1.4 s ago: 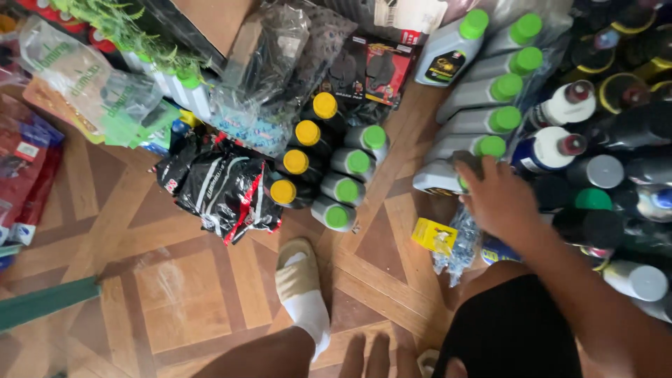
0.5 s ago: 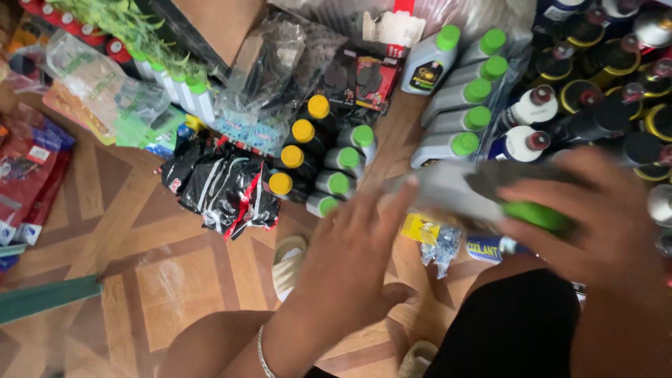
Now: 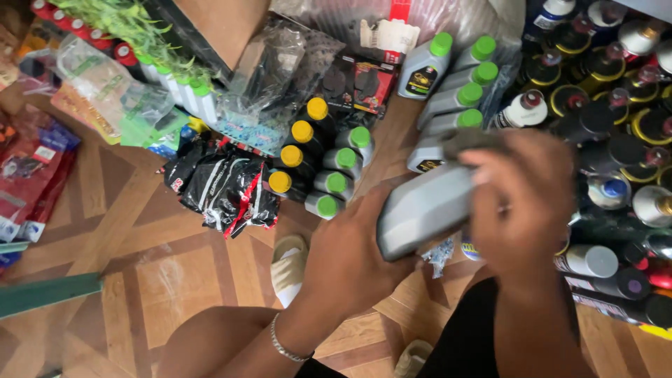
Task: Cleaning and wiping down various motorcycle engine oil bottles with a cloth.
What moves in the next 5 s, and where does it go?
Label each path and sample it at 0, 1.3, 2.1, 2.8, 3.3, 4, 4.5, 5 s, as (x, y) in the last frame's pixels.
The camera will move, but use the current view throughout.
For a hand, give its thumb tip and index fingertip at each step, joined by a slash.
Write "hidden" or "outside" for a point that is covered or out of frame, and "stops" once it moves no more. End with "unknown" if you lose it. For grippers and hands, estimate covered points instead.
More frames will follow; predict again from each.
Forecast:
grey oil bottle with green cap: (430, 208) (374, 211) (354, 157) (401, 223) (400, 83) stops
grey oil bottle with green cap: (428, 155) (428, 155) (428, 155) (428, 155) (428, 155) (428, 155) (420, 158) (432, 188)
dark grey-brown cloth: (475, 145) (446, 134) (369, 277) (421, 177) (439, 115) (452, 63) (445, 145) (505, 163)
left hand: (420, 261)/(400, 178) (333, 218)/(348, 185) (342, 236)/(293, 167) (356, 279)/(344, 205) (362, 322)/(372, 247) (374, 311)/(384, 259) (365, 297)/(374, 238) (379, 285)/(364, 166)
right hand: (485, 172)/(473, 159) (413, 276)/(428, 176) (376, 259)/(361, 244) (438, 247)/(438, 183) (405, 87)/(422, 59) (455, 77)/(460, 60) (431, 167)/(450, 153) (498, 199)/(515, 165)

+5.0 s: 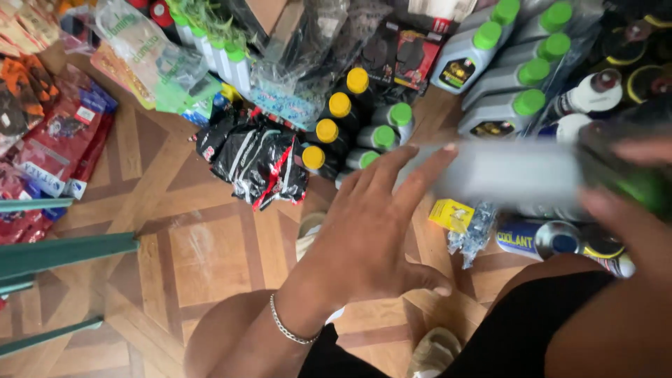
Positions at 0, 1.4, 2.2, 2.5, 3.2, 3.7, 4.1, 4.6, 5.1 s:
grey oil bottle with green cap: (509, 176) (426, 129) (518, 220) (500, 233) (443, 95) (452, 88) stops
grey oil bottle with green cap: (499, 116) (499, 116) (499, 116) (499, 116) (499, 116) (499, 116) (485, 133) (504, 168) (524, 227)
dark grey-brown cloth: (607, 152) (435, 174) (510, 128) (505, 167) (534, 105) (544, 84) (570, 104) (636, 155) (671, 94)
left hand: (444, 283)/(448, 149) (402, 153)/(384, 126) (452, 282)/(419, 197) (454, 305)/(424, 212) (474, 336)/(481, 301) (471, 336)/(480, 303) (447, 333)/(459, 292) (428, 279)/(421, 179) (463, 280)/(459, 189)
right hand: (592, 195)/(620, 155) (427, 247)/(416, 197) (576, 232)/(545, 123) (559, 249)/(542, 166) (462, 102)/(473, 75) (521, 115)/(543, 92) (485, 149)/(510, 131) (579, 172)/(609, 142) (666, 138)/(641, 132)

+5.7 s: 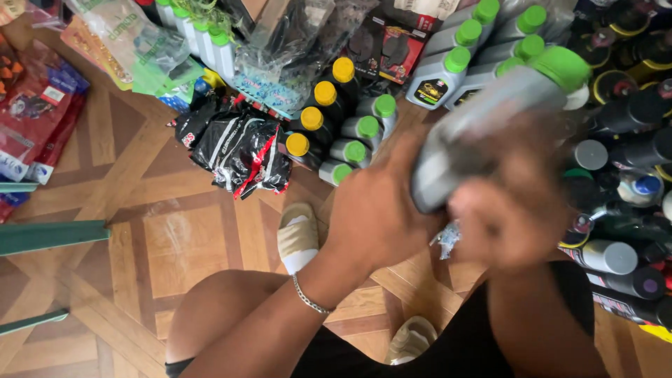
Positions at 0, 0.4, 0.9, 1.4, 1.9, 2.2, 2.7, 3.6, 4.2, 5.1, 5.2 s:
grey oil bottle with green cap: (488, 121) (523, 133) (372, 102) (545, 201) (460, 139) (427, 101) stops
grey oil bottle with green cap: (478, 84) (478, 84) (478, 84) (478, 84) (478, 84) (478, 84) (478, 84) (470, 139) (523, 275) (466, 182) hidden
dark grey-brown cloth: (475, 158) (543, 80) (463, 176) (556, 132) (527, 94) (516, 80) (504, 64) (519, 111) (623, 181) (448, 145) (515, 93)
left hand: (448, 207)/(425, 123) (466, 194)/(417, 132) (324, 127)/(358, 100) (486, 299)/(477, 188) (420, 279)/(424, 254) (424, 295)/(433, 257) (418, 297)/(430, 257) (417, 263)/(423, 241) (483, 329)/(495, 214) (403, 177)/(377, 142) (431, 220)/(410, 164)
right hand: (464, 194)/(467, 187) (515, 158)/(512, 97) (465, 268)/(462, 148) (614, 222)/(637, 127) (465, 140)/(500, 87) (441, 110)/(463, 81) (499, 77)/(512, 55) (502, 123)/(522, 110) (632, 169)/(641, 156) (410, 242)/(432, 157) (440, 231)/(500, 120)

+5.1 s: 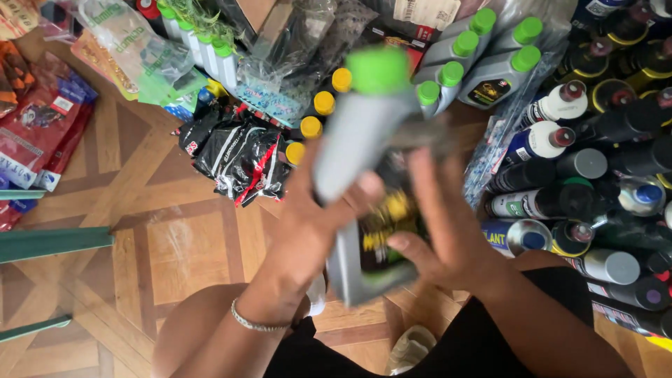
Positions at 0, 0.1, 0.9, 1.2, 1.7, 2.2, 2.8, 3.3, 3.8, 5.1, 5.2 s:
grey oil bottle with green cap: (370, 184) (390, 219) (378, 186) (372, 200) stops
grey oil bottle with green cap: (497, 79) (497, 79) (497, 79) (497, 79) (497, 79) (474, 78) (464, 105) (518, 291) (402, 252) (412, 230) (431, 240)
dark grey-brown cloth: (418, 149) (475, 99) hidden hidden (477, 122) hidden hidden hidden (415, 222) (462, 159) (490, 165)
left hand: (375, 181)/(354, 148) (401, 221)/(386, 169) (372, 195)/(369, 161) (367, 185)/(367, 157) (364, 187)/(359, 166) (359, 179)/(353, 163) (389, 216)/(388, 171) (497, 328)/(487, 227) (451, 256)/(425, 178) (448, 278)/(412, 197) (450, 289)/(419, 210)
right hand: (386, 244)/(403, 161) (412, 231)/(465, 124) (378, 192)/(386, 160) (373, 201)/(376, 166) (467, 132)/(477, 108) (500, 85)/(530, 60) (519, 96)/(549, 80) (556, 220)/(579, 194) (447, 218)/(434, 192) (472, 255)/(458, 164) (487, 268)/(471, 178)

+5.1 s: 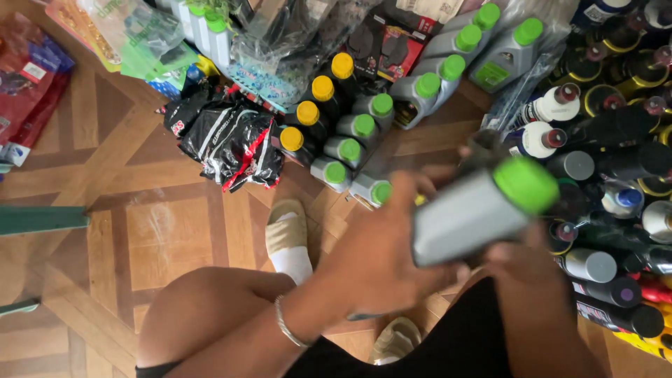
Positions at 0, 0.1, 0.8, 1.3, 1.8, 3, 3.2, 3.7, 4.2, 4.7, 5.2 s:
grey oil bottle with green cap: (472, 218) (480, 231) (435, 146) (411, 171) (396, 160) stops
grey oil bottle with green cap: (504, 56) (504, 56) (504, 56) (504, 56) (504, 56) (503, 81) (543, 74) (547, 316) (377, 154) (461, 227) (505, 309)
dark grey-brown cloth: (483, 154) (510, 163) (472, 137) (417, 149) (495, 68) (533, 58) (579, 71) (605, 268) (402, 236) (517, 188) (586, 241)
left hand: (463, 275)/(429, 191) (463, 286)/(433, 204) (423, 182)/(418, 151) (430, 180)/(425, 158) (435, 205)/(435, 178) (433, 234)/(432, 203) (439, 235)/(438, 175) (471, 340)/(505, 217) (347, 119)/(369, 88) (464, 212)/(433, 150) (498, 290)/(508, 248)
right hand: (488, 252)/(475, 160) (501, 267)/(487, 176) (419, 162)/(449, 146) (403, 180)/(407, 155) (488, 92)/(507, 72) (520, 63)/(543, 49) (557, 87)/(585, 57) (583, 287)/(575, 227) (403, 296)/(411, 190) (483, 244)/(483, 184) (582, 297)/(519, 161)

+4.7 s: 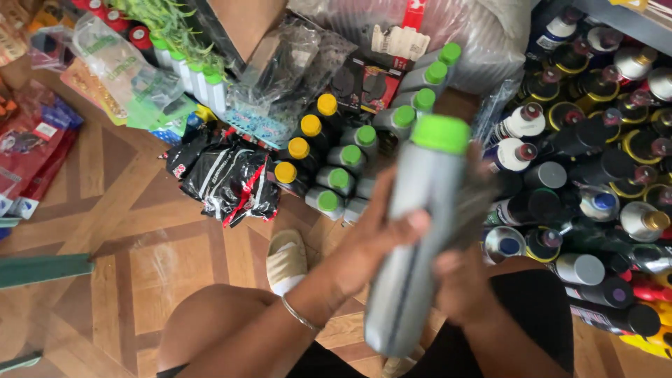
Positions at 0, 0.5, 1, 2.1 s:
grey oil bottle with green cap: (415, 236) (455, 302) (462, 178) (385, 157)
dark grey-brown cloth: (475, 202) (525, 242) (517, 160) (425, 172)
left hand: (419, 225)/(398, 173) (451, 289)/(472, 256) (434, 263)/(433, 225) (402, 316)/(407, 290)
right hand: (448, 254)/(448, 201) (527, 292)/(466, 178) (475, 186)/(529, 121) (447, 151)/(442, 145)

